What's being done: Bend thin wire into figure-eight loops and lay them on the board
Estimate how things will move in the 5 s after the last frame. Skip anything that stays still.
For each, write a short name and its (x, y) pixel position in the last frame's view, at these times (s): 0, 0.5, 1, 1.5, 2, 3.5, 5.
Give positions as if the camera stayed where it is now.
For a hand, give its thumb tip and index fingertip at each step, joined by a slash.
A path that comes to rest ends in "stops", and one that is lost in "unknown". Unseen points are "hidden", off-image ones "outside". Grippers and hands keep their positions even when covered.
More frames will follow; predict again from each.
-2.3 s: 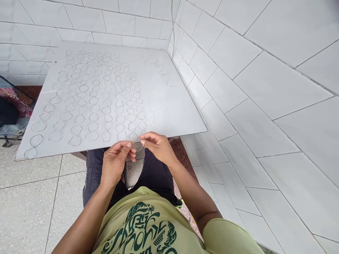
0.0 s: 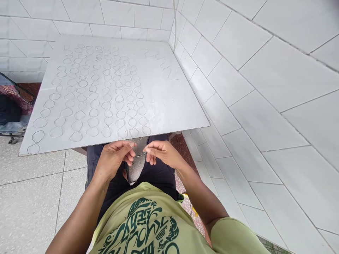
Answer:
thin bent metal wire: (139, 152) (138, 151) (139, 152) (138, 152) (138, 152) (169, 96) (174, 84)
left hand: (136, 144)/(137, 147) (133, 144)/(137, 147) (133, 147)/(136, 149) (132, 144)/(136, 146) (130, 145)/(136, 146) (97, 158)/(98, 157) (97, 159)/(99, 158)
right hand: (147, 149)/(144, 152) (146, 145)/(144, 148) (150, 143)/(146, 147) (144, 152)/(143, 152) (147, 147)/(145, 150) (174, 93)/(176, 93) (152, 101)/(155, 100)

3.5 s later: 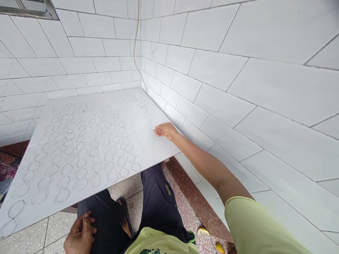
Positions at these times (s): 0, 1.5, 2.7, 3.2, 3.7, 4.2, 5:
thin bent metal wire: (153, 130) (157, 119) stops
thin bent metal wire: hidden hidden (118, 113) (121, 119) (124, 127) (129, 138) (115, 191)
left hand: (89, 215)/(90, 213) (89, 216)/(91, 214) (93, 211)/(95, 214) (95, 211)/(97, 211) (94, 210)/(96, 211) (117, 208)/(115, 199) (109, 188)/(115, 191)
right hand: (156, 128)/(157, 127) (138, 139)/(140, 137) (118, 112)/(118, 112) unknown

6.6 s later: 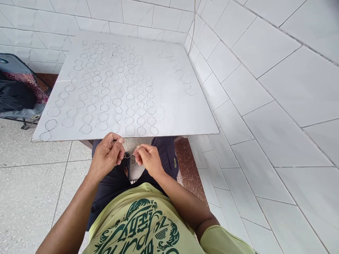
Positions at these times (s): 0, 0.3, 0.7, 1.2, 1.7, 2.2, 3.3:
thin bent metal wire: (128, 155) (131, 153) (134, 150) (136, 151) (138, 149) (137, 158) (137, 153)
left hand: (124, 139)/(122, 144) (127, 139)/(128, 142) (126, 142)/(130, 147) (130, 143)/(133, 148) (135, 157)/(138, 158) (131, 152)/(134, 155) (137, 156)/(140, 160)
right hand: (137, 148)/(135, 156) (140, 145)/(137, 153) (141, 144)/(137, 152) (144, 145)/(140, 152) (141, 145)/(139, 152) (149, 141)/(144, 139) (136, 146)/(140, 146)

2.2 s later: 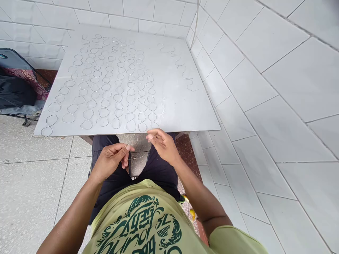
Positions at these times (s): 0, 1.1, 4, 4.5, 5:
thin bent metal wire: (138, 154) (137, 148) (166, 57) hidden hidden
left hand: (131, 147)/(134, 151) (137, 152)/(141, 156) (109, 145)/(109, 146) stops
right hand: (149, 136)/(145, 135) (137, 141)/(140, 142) (169, 55)/(169, 54) (147, 64)/(139, 55) (162, 76)/(154, 68)

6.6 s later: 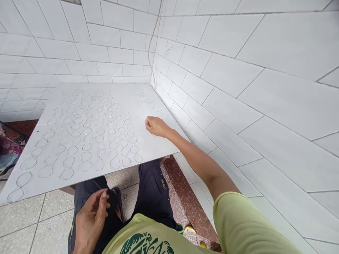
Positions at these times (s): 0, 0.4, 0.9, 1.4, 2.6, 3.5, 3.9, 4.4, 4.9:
thin bent metal wire: (147, 126) (128, 158) (124, 164) (119, 173) (126, 179) (129, 179) (131, 180) (131, 176) (129, 176)
left hand: (105, 194)/(105, 190) (126, 158)/(127, 156) (121, 166)/(123, 166) (115, 172)/(118, 171) (121, 172)/(122, 174) (116, 175)/(120, 168) (113, 169)/(119, 161) (119, 172)/(119, 167) (127, 176)/(128, 176)
right hand: (150, 126)/(149, 128) (133, 159)/(133, 160) (128, 162)/(127, 165) (126, 159)/(129, 164) (123, 163)/(123, 162) (123, 170)/(126, 175) (122, 171)/(127, 176) (127, 163)/(128, 168) (125, 160)/(124, 163)

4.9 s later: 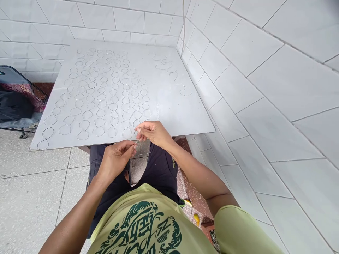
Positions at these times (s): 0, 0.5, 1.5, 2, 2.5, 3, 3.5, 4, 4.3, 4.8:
thin bent metal wire: (139, 147) (136, 142) (136, 137) (159, 100) (161, 83) (163, 79) (163, 80) hidden hidden hidden
thin bent metal wire: hidden hidden hidden hidden hidden hidden hidden (149, 82) (143, 79) (155, 76)
left hand: (137, 146)/(138, 146) (136, 146)/(134, 155) (135, 129)/(135, 138) (128, 150)/(124, 142) (106, 161)/(105, 160) (107, 158)/(106, 158) (107, 158)/(107, 157) (107, 158)/(107, 158) (106, 159)/(106, 158) (116, 161)/(118, 159)
right hand: (137, 130)/(135, 133) (141, 132)/(134, 130) (145, 135)/(141, 139) (163, 90)/(163, 94) (167, 79)/(167, 76) (169, 76)/(169, 76) (169, 73)/(170, 75) (150, 82)/(151, 79) (141, 77)/(141, 72) (155, 73)/(156, 73)

